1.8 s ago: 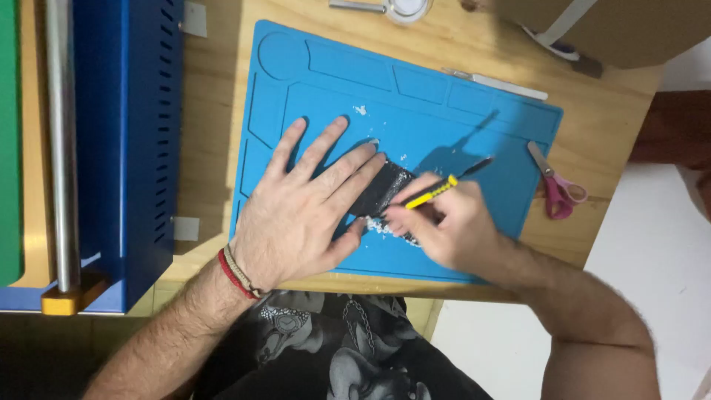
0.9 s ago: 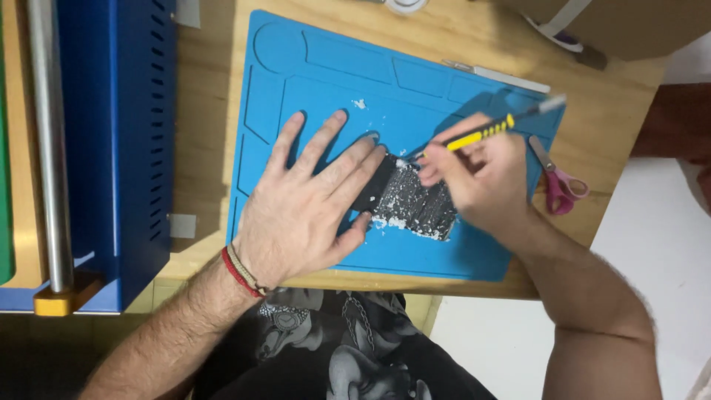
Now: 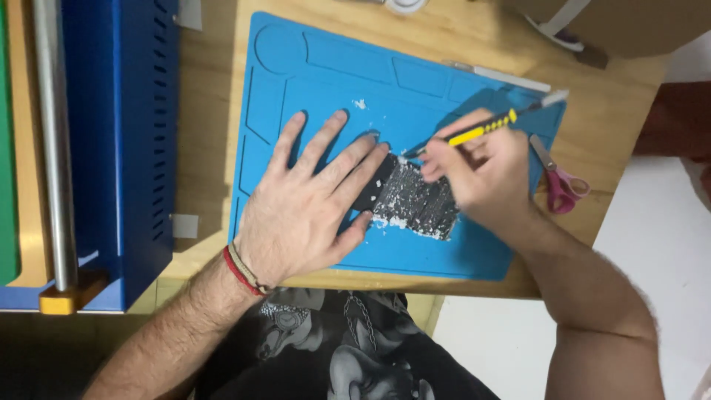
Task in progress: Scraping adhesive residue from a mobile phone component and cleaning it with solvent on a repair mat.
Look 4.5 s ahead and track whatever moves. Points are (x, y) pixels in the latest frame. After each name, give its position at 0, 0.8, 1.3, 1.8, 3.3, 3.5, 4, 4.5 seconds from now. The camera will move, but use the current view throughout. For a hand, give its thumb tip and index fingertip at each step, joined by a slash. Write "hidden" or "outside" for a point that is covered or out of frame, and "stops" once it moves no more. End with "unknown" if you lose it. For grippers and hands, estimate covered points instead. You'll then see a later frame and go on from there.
yellow and black metal spudger: (483, 129) (442, 170) (451, 156) (461, 108) (466, 117) (437, 156) (458, 142) (462, 129)
right hand: (427, 143)/(431, 142) (398, 188)/(399, 190) (402, 172)/(404, 175) (415, 135)/(418, 139) (417, 139)/(419, 138) (392, 177)/(395, 173) (405, 158)/(409, 159) (411, 149)/(415, 147)

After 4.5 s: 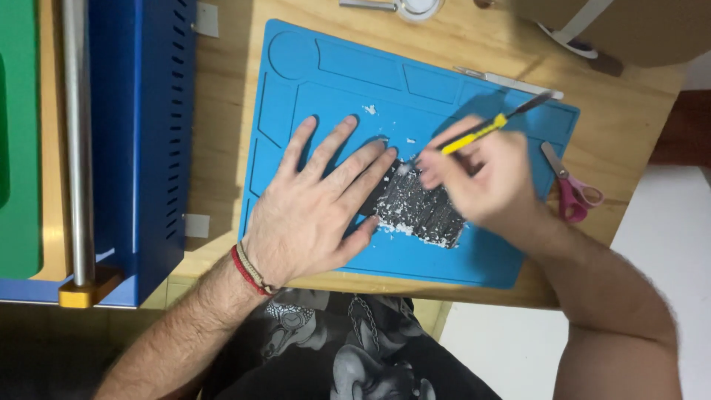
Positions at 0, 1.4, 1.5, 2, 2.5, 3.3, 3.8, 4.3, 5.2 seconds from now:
yellow and black metal spudger: (473, 136) (432, 180) (470, 134) (435, 176) (486, 122) (475, 121) (440, 160) (448, 154) (453, 156)
black phone panel with adhesive residue: (409, 203) (395, 199) (407, 203) (396, 200) (410, 204) (410, 204) (400, 205) stops
left hand: (381, 222)/(392, 152) (368, 220)/(390, 154) stops
right hand: (421, 155)/(425, 153) (387, 201)/(394, 195) (417, 154)/(418, 154) (389, 199)/(396, 192) (433, 142)/(435, 142) (425, 143)/(428, 139) (393, 186)/(397, 182) (396, 176)/(402, 177) (403, 170)/(405, 186)

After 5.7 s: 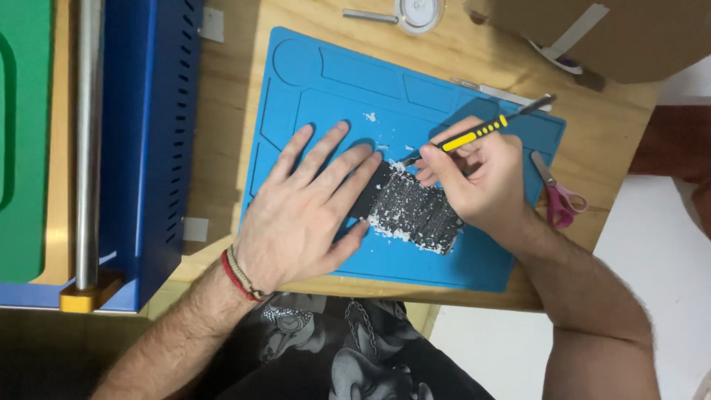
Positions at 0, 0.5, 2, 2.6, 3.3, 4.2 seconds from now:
yellow and black metal spudger: (474, 133) (428, 191) (461, 166) (438, 180) (432, 184) (423, 193)
black phone panel with adhesive residue: (404, 207) (385, 201) (400, 211) (387, 211) (383, 212) (378, 204)
left hand: (369, 227)/(378, 157) (367, 224)/(379, 158) (367, 229)/(378, 157) (357, 224)/(374, 162) stops
right hand: (420, 149)/(426, 149) (384, 207)/(389, 205) (408, 167)/(409, 167) (390, 193)/(392, 197) (386, 199)/(388, 207) (378, 210)/(382, 209)

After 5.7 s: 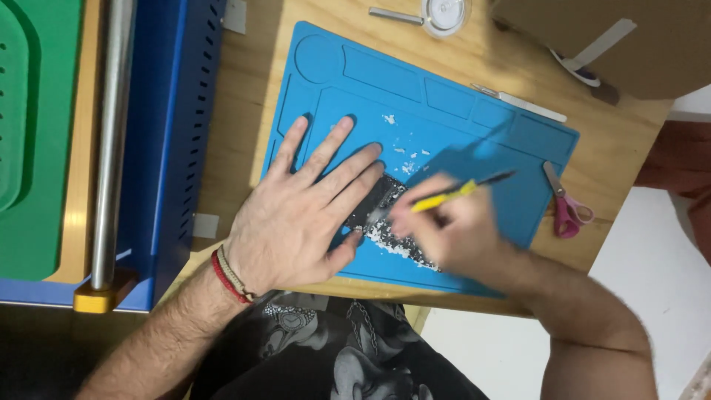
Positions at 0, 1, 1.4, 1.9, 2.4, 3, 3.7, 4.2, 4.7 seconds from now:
yellow and black metal spudger: (444, 196) (425, 211) (459, 172) (428, 197) (468, 157) (465, 159) (423, 203) (466, 158) (456, 172)
black phone panel with adhesive residue: (393, 220) (386, 208) (400, 226) (389, 215) (403, 226) (402, 226) (383, 205) (400, 226) (397, 224)
left hand: (365, 236)/(380, 168) (364, 239)/(377, 171) (361, 237)/(377, 172) (358, 238)/(376, 173) (360, 237)/(376, 172) (359, 239)/(375, 173) (358, 239)/(374, 171) (348, 232)/(373, 171) (346, 228)/(374, 169)
right hand: (398, 205)/(395, 211) (378, 224)/(383, 216) (406, 180)/(408, 187) (379, 213)/(384, 209) (414, 169)/(413, 173) (412, 169)/(409, 176) (372, 221)/(376, 218) (411, 169)/(414, 170) (403, 179)/(399, 192)

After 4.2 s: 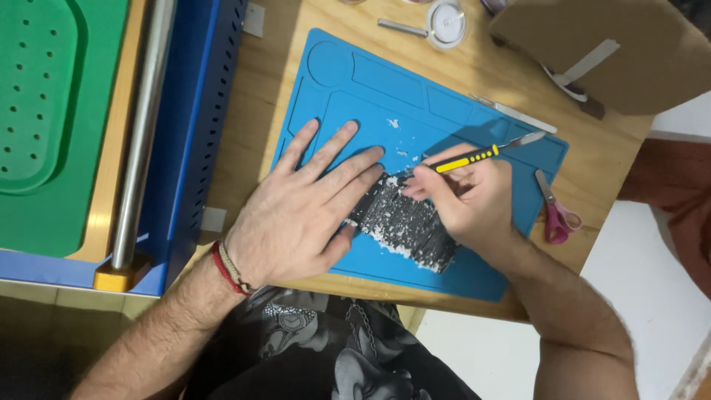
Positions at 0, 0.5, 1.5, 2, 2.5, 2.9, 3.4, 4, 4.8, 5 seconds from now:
yellow and black metal spudger: (467, 160) (458, 172) (427, 199) (470, 167) (449, 181) (464, 164) (453, 170) (449, 178) (422, 207) (461, 164)
black phone panel with adhesive residue: (403, 222) (401, 221) (386, 204) (399, 219) (396, 219) (400, 219) (399, 219) (397, 221) (380, 200) (400, 219)
right hand: (414, 169)/(417, 171) (408, 178)/(403, 190) (379, 209)/(381, 213) (417, 170)/(420, 174) (398, 187)/(398, 193) (410, 167)/(416, 170) (406, 179)/(401, 189) (408, 184)/(396, 203) (372, 220)/(374, 217) (406, 167)/(406, 169)

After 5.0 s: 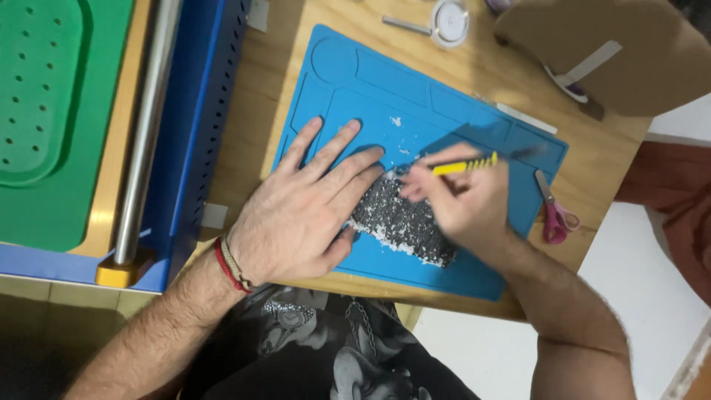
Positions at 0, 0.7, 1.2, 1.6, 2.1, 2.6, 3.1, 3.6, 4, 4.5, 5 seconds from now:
yellow and black metal spudger: (464, 166) (425, 199) (443, 183) (428, 191) (446, 172) (462, 151) (439, 177) (424, 195) (429, 191) (420, 202) (455, 168)
black phone panel with adhesive residue: (403, 219) (383, 200) (394, 220) (386, 213) (400, 221) (405, 219) (399, 222) (383, 199) (386, 209) (390, 189) (407, 215)
left hand: (354, 231)/(379, 169) (352, 231)/(379, 164) (350, 227)/(375, 166) (350, 232)/(361, 145) (352, 233)/(361, 145) (352, 232)/(362, 145) (349, 232)/(360, 146) (349, 232)/(360, 146) (351, 231)/(362, 145) (351, 230)/(363, 147) (363, 223)/(378, 158)
right hand: (410, 168)/(410, 170) (376, 211)/(378, 214) (396, 187)/(391, 199) (377, 204)/(381, 211) (392, 182)/(393, 190) (409, 158)/(413, 163) (386, 186)/(385, 200) (375, 207)/(376, 211) (380, 203)/(382, 213) (375, 211)/(379, 208) (404, 178)/(402, 183)

